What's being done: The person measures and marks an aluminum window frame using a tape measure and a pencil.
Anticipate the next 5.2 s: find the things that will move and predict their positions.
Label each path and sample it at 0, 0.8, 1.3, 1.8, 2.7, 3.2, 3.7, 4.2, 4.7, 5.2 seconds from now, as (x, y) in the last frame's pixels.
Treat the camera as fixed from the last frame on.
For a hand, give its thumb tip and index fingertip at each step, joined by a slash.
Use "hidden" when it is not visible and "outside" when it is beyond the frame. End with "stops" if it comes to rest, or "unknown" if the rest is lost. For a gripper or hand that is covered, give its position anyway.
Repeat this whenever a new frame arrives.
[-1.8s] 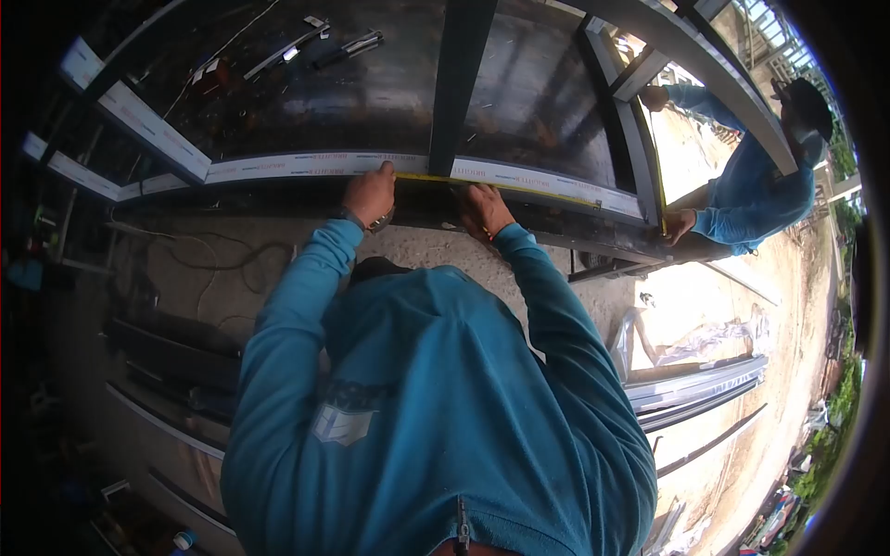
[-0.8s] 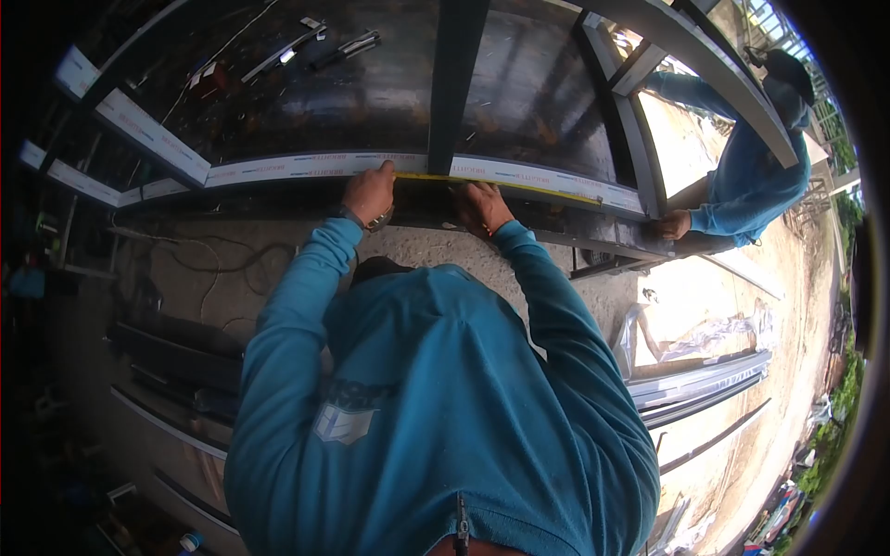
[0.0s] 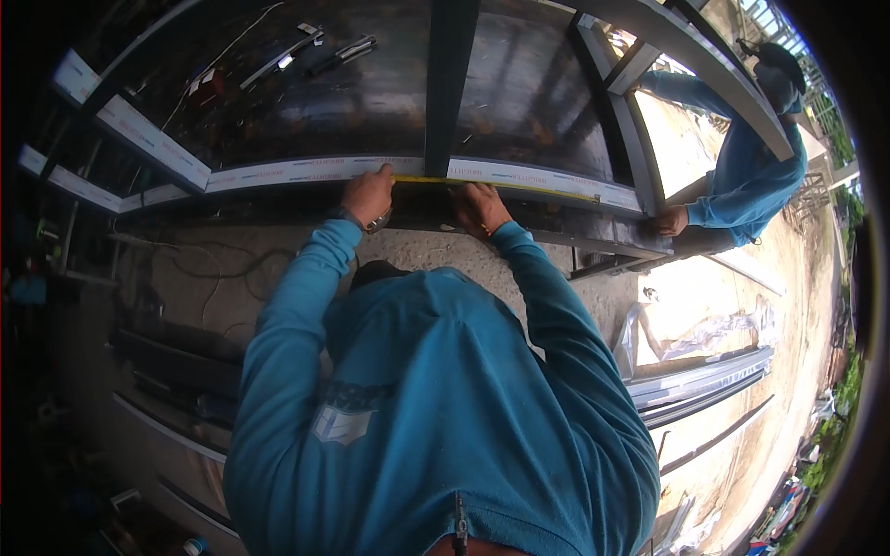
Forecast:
yellow tape measure: (442, 181) (438, 180) (439, 180) (441, 180) (440, 182) (467, 274) (513, 253) (512, 215) (465, 190) (468, 191)
yellow pencil: (485, 229) (481, 230) (481, 230) (478, 230) (475, 233) (551, 284) (618, 262) (632, 229) hidden hidden
left hand: (391, 180)/(386, 178) (390, 180)/(386, 177) (390, 180)/(386, 176) (390, 180)/(385, 177) (390, 182)/(385, 178) (405, 290)/(400, 293) (380, 261)/(377, 251) (373, 258)/(362, 264) (399, 255)/(392, 258) (422, 281)/(417, 283)
right hand: (462, 209)/(457, 190) (461, 210)/(454, 191) (457, 209)/(452, 192) (455, 206)/(451, 191) (457, 206)/(455, 194) (545, 265)/(542, 262) (623, 253)/(624, 255) (632, 220)/(637, 226) (632, 214)/(635, 216) (633, 213)/(635, 215)

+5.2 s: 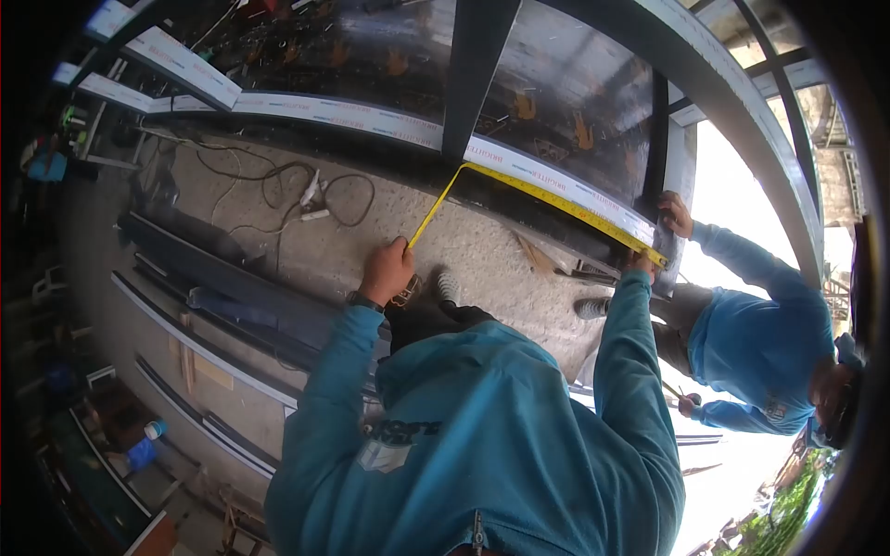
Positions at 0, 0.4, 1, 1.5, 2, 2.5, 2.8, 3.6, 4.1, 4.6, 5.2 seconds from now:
yellow tape measure: (487, 172) (486, 171) (485, 170) (487, 170) (484, 169) (483, 169) (448, 211) (278, 139) (298, 129) (268, 126) (254, 125)
left hand: (410, 251)/(405, 252) (411, 237)/(405, 238) (415, 234)/(411, 234) (411, 229)/(406, 229) (410, 231)/(405, 230) (411, 231)/(404, 230) (345, 250)/(339, 253) (196, 210)/(197, 216) (201, 199)/(202, 205) (196, 192)/(195, 197) (189, 169)/(188, 172)
right hand: (647, 248)/(649, 250) (645, 249)/(648, 250) (647, 249)/(655, 253) (649, 247)/(653, 249) (646, 249)/(647, 248) (646, 249)/(647, 250) (628, 258)/(635, 258) (420, 159)/(429, 169) (425, 156)/(435, 167) (428, 154)/(444, 167) (431, 154)/(441, 161)

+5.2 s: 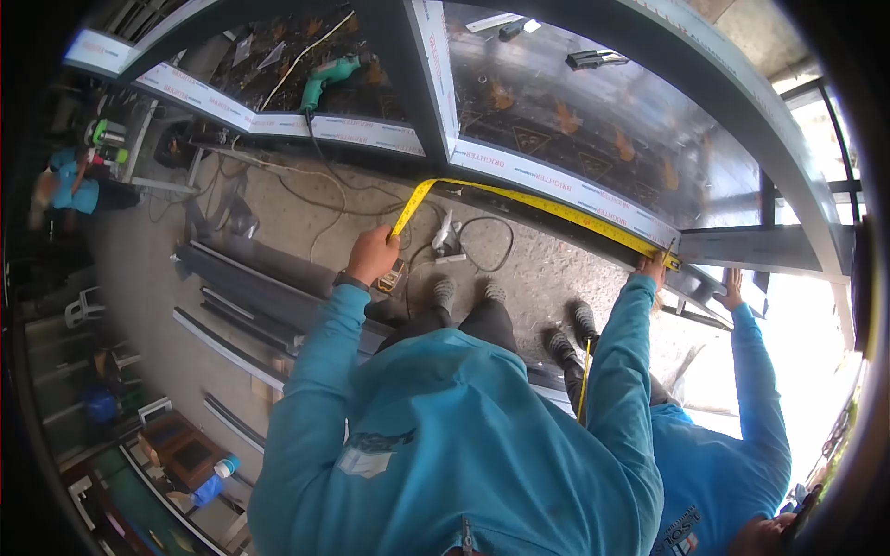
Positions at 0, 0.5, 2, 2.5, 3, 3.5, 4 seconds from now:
yellow tape measure: (487, 189) (482, 183) (492, 187) (503, 189) (532, 198) (542, 202) (550, 207)
left hand: (397, 237)/(389, 237) (387, 204)/(380, 203) (392, 227)/(386, 226) (392, 222)/(385, 223) (397, 221)/(391, 224) (391, 218)/(385, 221) (383, 221)/(378, 225)

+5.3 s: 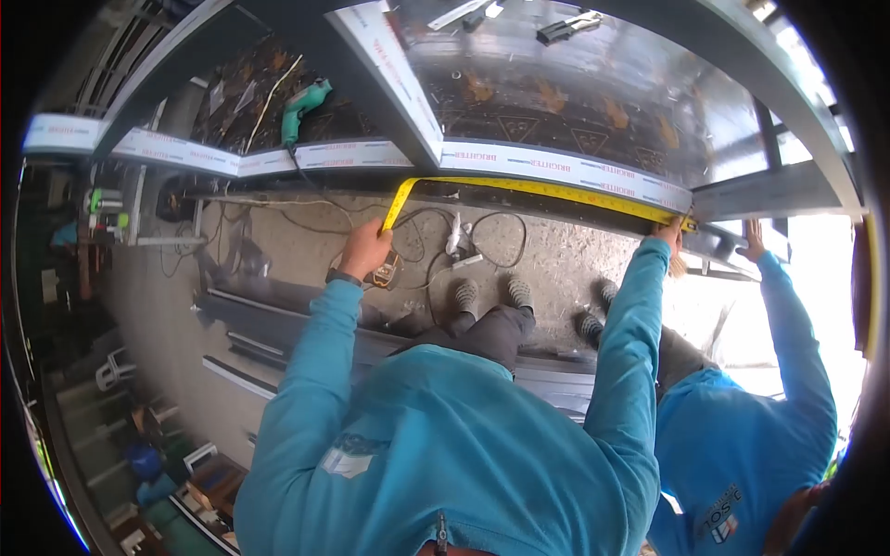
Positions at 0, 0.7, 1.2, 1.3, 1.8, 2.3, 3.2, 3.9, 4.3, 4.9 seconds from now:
yellow tape measure: (494, 182) (486, 180) (486, 180) (486, 181) (487, 180) (507, 182) (485, 242) (420, 241) (529, 227) (699, 277)
yellow pencil: (686, 220) (687, 218) (686, 218) (686, 218) (687, 217) (676, 222) (605, 274) (482, 61) (590, 323) (717, 278)
left hand: (389, 231)/(381, 233) (393, 231)/(387, 232) (396, 236)/(389, 237) (396, 240)/(389, 241) (394, 236)/(387, 238) (393, 230)/(389, 232) (361, 299)/(352, 303) (398, 301)/(400, 314) (482, 307)/(475, 313) (630, 304)/(619, 291)
right hand: (679, 216)/(677, 224) (679, 217)/(675, 219) (677, 217)/(677, 224) (679, 216)/(677, 223) (679, 217)/(678, 223) (676, 215)/(673, 223) (606, 271)/(604, 275) (498, 110)/(491, 130) (591, 310)/(574, 312) (719, 271)/(714, 268)

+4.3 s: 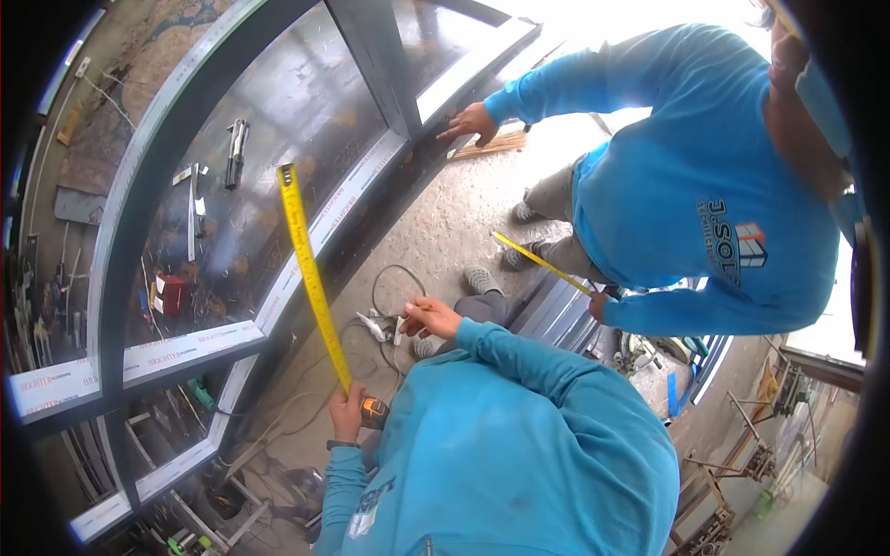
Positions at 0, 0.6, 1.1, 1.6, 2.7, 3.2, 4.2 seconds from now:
yellow tape measure: (323, 313) (452, 166) (447, 119) (453, 103) (438, 114) (432, 120) (438, 128)
yellow pencil: (421, 309) (478, 137) (505, 71) (500, 67) (504, 67) (504, 61) (516, 97)
left hand: (356, 384)/(364, 389) (409, 273)/(397, 275) (369, 227)/(360, 235) (356, 212)/(348, 222) (355, 205)/(347, 215) (353, 206)/(346, 215) (367, 218)/(359, 224)
right hand: (404, 305)/(406, 316) (470, 132)/(468, 135) (497, 65)/(501, 69) (493, 60)/(499, 64) (494, 63)/(499, 64) (497, 59)/(499, 60) (500, 89)/(492, 98)

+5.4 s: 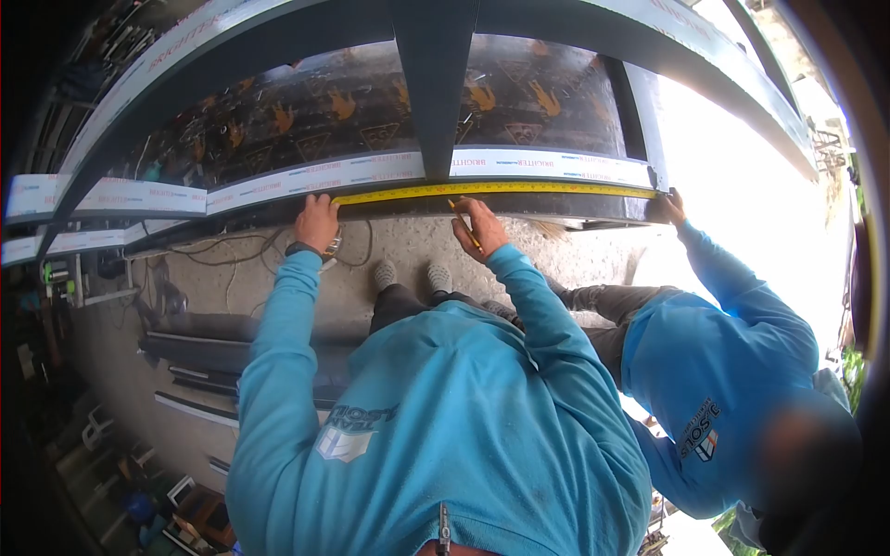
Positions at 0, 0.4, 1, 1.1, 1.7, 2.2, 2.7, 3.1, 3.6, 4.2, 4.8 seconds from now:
yellow tape measure: (459, 189) (458, 185) (456, 184) (458, 184) (461, 186) (461, 186) (453, 264) (428, 281) (262, 236) (252, 211) (231, 213)
yellow pencil: (466, 228) (469, 231) (484, 229) (484, 228) (490, 228) (491, 225) (504, 279) (558, 262) (365, 221) (345, 202) (354, 197)
left hand: (336, 204)/(326, 203) (332, 200)/(325, 201) (327, 190)/(321, 192) (327, 191)/(321, 191) (325, 190)/(320, 187) (328, 195)/(323, 191) (369, 299)/(367, 289) (322, 306)/(321, 302) (172, 270)/(171, 267) (170, 236)/(169, 231) (184, 261)/(184, 263)
right hand: (458, 223)/(461, 207) (459, 226)/(461, 209) (468, 213)/(466, 198) (470, 212)/(469, 198) (474, 212)/(473, 200) (476, 212)/(475, 199) (493, 270)/(490, 258) (576, 259)/(576, 256) (353, 214)/(368, 209) (336, 196)/(352, 196) (344, 193)/(361, 190)

